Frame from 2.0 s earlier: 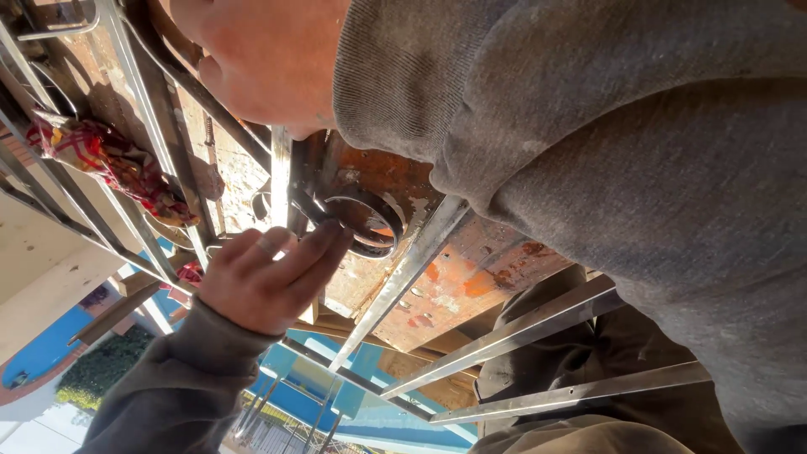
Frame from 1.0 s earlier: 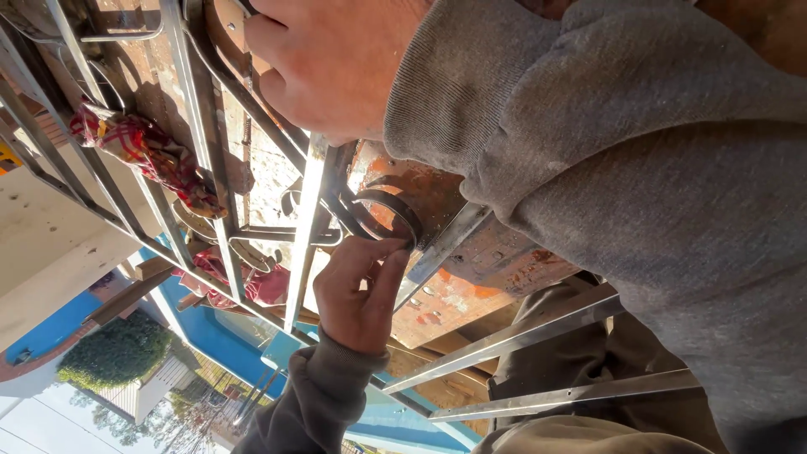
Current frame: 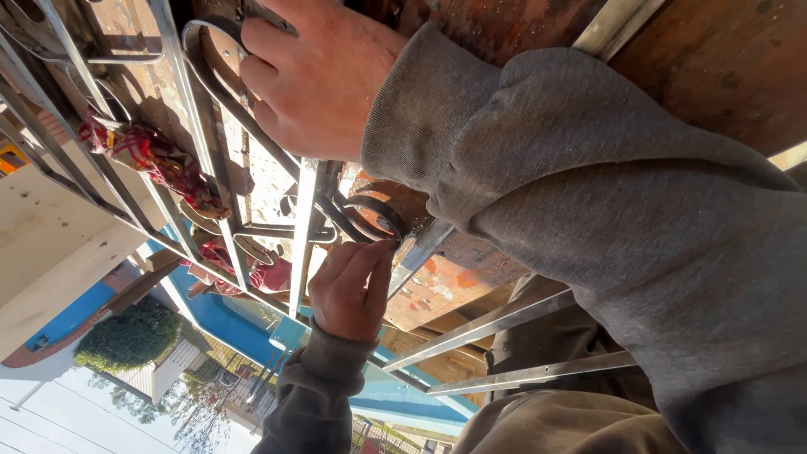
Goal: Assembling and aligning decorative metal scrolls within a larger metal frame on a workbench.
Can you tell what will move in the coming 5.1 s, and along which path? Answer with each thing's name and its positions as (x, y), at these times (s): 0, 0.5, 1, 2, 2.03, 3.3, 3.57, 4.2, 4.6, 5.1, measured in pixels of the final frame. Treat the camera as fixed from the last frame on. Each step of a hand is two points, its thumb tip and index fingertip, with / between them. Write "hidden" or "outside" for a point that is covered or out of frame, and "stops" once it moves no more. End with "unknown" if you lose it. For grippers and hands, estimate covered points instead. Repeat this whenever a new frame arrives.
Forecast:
S-shaped metal scroll: (280, 155) (283, 155) (270, 159) (295, 167) (298, 168) (291, 155) (285, 161) (290, 146) (283, 159) (283, 152)
left hand: (390, 248)/(392, 238) (398, 247)/(399, 233) (370, 276)/(344, 241) (368, 318)/(346, 310) (369, 318)/(347, 310) (366, 314)/(348, 304) (361, 314)/(346, 304) stops
right hand: (328, 78)/(321, 69) (312, 87)/(327, 82) (348, 259)/(336, 249) (361, 243)/(355, 243) (357, 238)/(352, 239) (367, 243)/(361, 232) (373, 254)/(366, 242) (368, 236)/(371, 227) (355, 227)/(348, 220) (368, 244)/(357, 235)

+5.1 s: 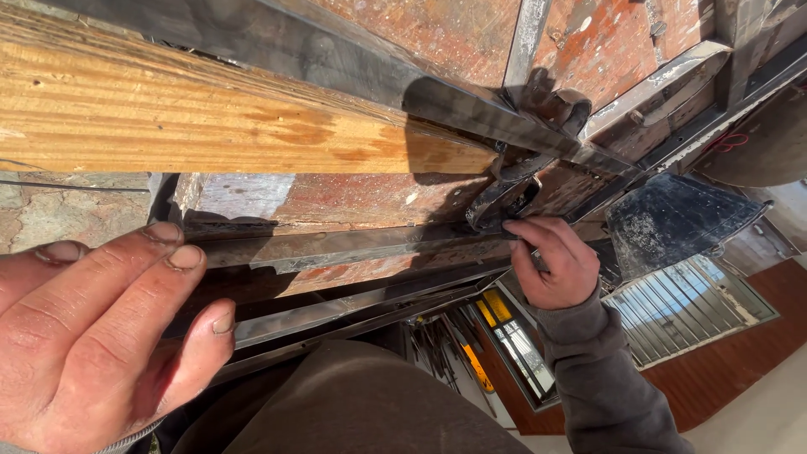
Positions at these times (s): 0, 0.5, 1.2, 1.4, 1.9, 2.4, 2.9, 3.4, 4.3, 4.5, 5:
S-shaped metal scroll: (604, 120) (600, 118) (596, 115) (598, 119) (603, 106) (603, 113) (602, 119) (602, 113) (607, 101) (605, 107) (606, 100)
left hand: (208, 295)/(182, 255) (214, 289)/(191, 251) (197, 283)/(181, 243) (198, 283)/(185, 245) (201, 285)/(189, 250) (211, 287)/(195, 247) (211, 286)/(197, 249) (204, 282)/(193, 249) (188, 286)/(175, 248) (196, 285)/(182, 244) (186, 284)/(171, 237)
right hand: (515, 240)/(514, 225) (516, 224)/(525, 210) (485, 235)/(484, 215) (496, 233)/(488, 213) (510, 226)/(498, 206) (503, 237)/(496, 224) (481, 236)/(478, 226) (487, 233)/(483, 218) (486, 232)/(482, 212) (522, 232)/(503, 204) (515, 225)/(495, 199)

